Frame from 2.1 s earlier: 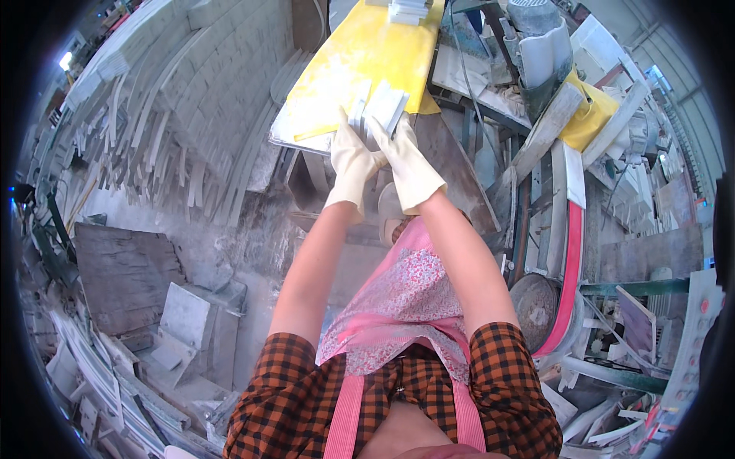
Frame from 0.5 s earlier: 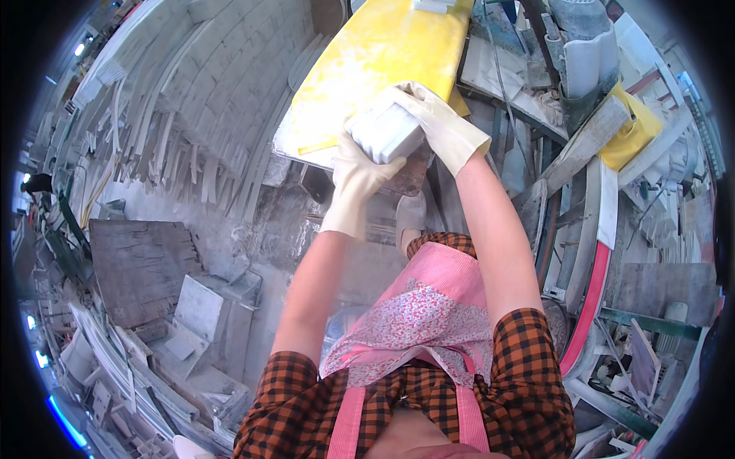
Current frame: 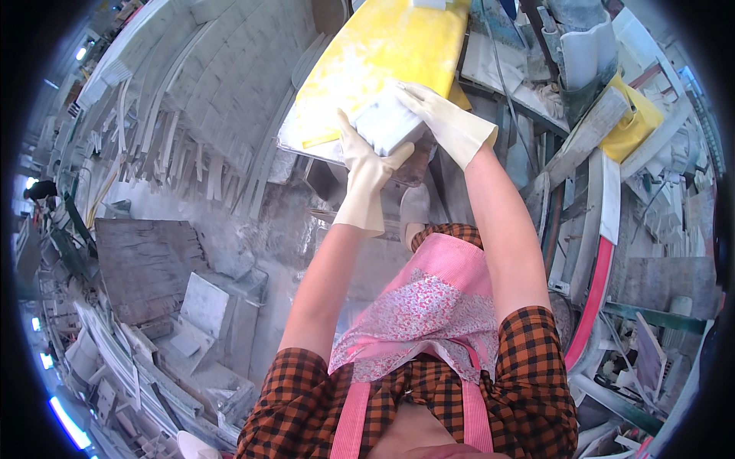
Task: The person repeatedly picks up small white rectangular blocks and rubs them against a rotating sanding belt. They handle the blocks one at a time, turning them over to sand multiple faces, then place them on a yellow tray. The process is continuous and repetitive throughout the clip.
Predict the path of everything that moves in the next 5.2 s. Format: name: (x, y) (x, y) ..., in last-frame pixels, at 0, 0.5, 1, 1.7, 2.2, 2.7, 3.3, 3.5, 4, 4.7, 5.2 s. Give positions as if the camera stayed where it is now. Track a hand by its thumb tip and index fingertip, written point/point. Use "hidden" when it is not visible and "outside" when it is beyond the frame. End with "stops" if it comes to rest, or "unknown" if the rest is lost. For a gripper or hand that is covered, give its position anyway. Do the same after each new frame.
stack of white stone tiles: (387, 124) (385, 121) (386, 115) (382, 116) (381, 126) (360, 121) outside outside outside outside outside
left hand: (407, 150)/(334, 115) (404, 146)/(341, 110) (403, 143)/(344, 108) (386, 129)/(344, 70) (378, 143)/(341, 111) (356, 115)/(343, 126) outside outside outside outside outside
right hand: (403, 106)/(394, 87) (391, 93)/(392, 86) (595, 228)/(601, 217) (596, 287)/(601, 276) (586, 249)/(587, 235) (430, 98)/(431, 83) (393, 100)/(395, 79) (394, 97)/(396, 75) (396, 95)/(398, 74) (393, 98)/(396, 76) (389, 98)/(394, 76)

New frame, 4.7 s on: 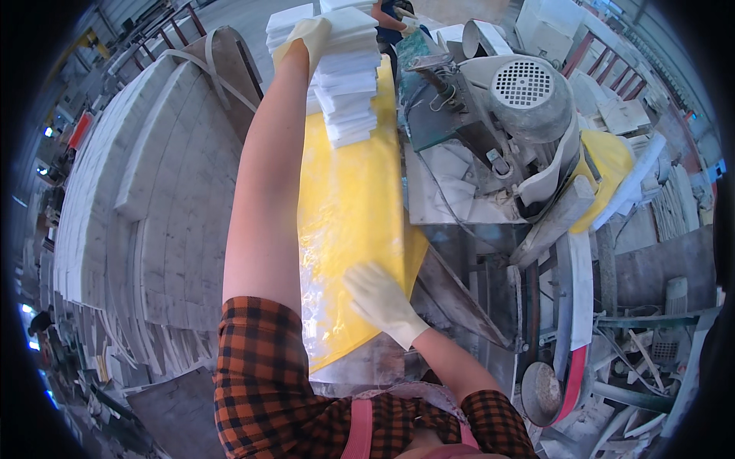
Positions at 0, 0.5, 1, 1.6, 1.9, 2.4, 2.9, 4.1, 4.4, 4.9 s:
small white stone block: (581, 335) (581, 335) (581, 335) (581, 335) (581, 335) (581, 335) (581, 335) (581, 335) (581, 335) (580, 351)
left hand: (324, 26)/(323, 30) (283, 33)/(290, 41) (330, 294)/(330, 275) (357, 298)/(347, 283) (356, 300)/(344, 284) (354, 301)/(346, 288) (361, 301)/(352, 289) (360, 303)/(351, 291) stops
right hand: (354, 302)/(348, 278) (351, 302)/(346, 278) (378, 293)/(378, 272) (551, 343)/(574, 326) (556, 341)/(576, 324) (555, 338)/(576, 325) (556, 335)/(579, 319) (556, 345)/(576, 331) (569, 365)/(580, 348) (574, 352)/(586, 336)

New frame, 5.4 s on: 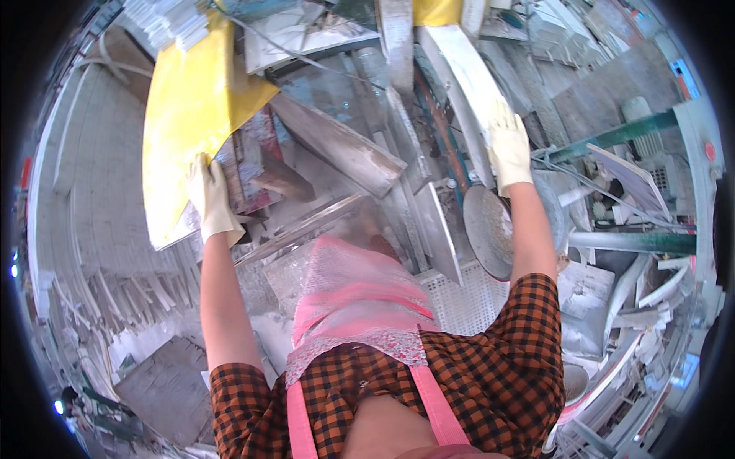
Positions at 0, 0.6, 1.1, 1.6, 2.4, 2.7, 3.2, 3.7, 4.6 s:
small white stone block: (495, 116) (335, 74) (187, 185) (180, 175) stops
left hand: (213, 164)/(203, 158) (209, 158)/(198, 152) (210, 177)/(207, 179) (201, 181)/(195, 175) (186, 180)/(181, 177) stops
right hand: (491, 143)/(494, 103) (372, 58)/(375, 58) (176, 199)/(188, 183) (403, 140)/(404, 121) (458, 150)/(464, 156) stops

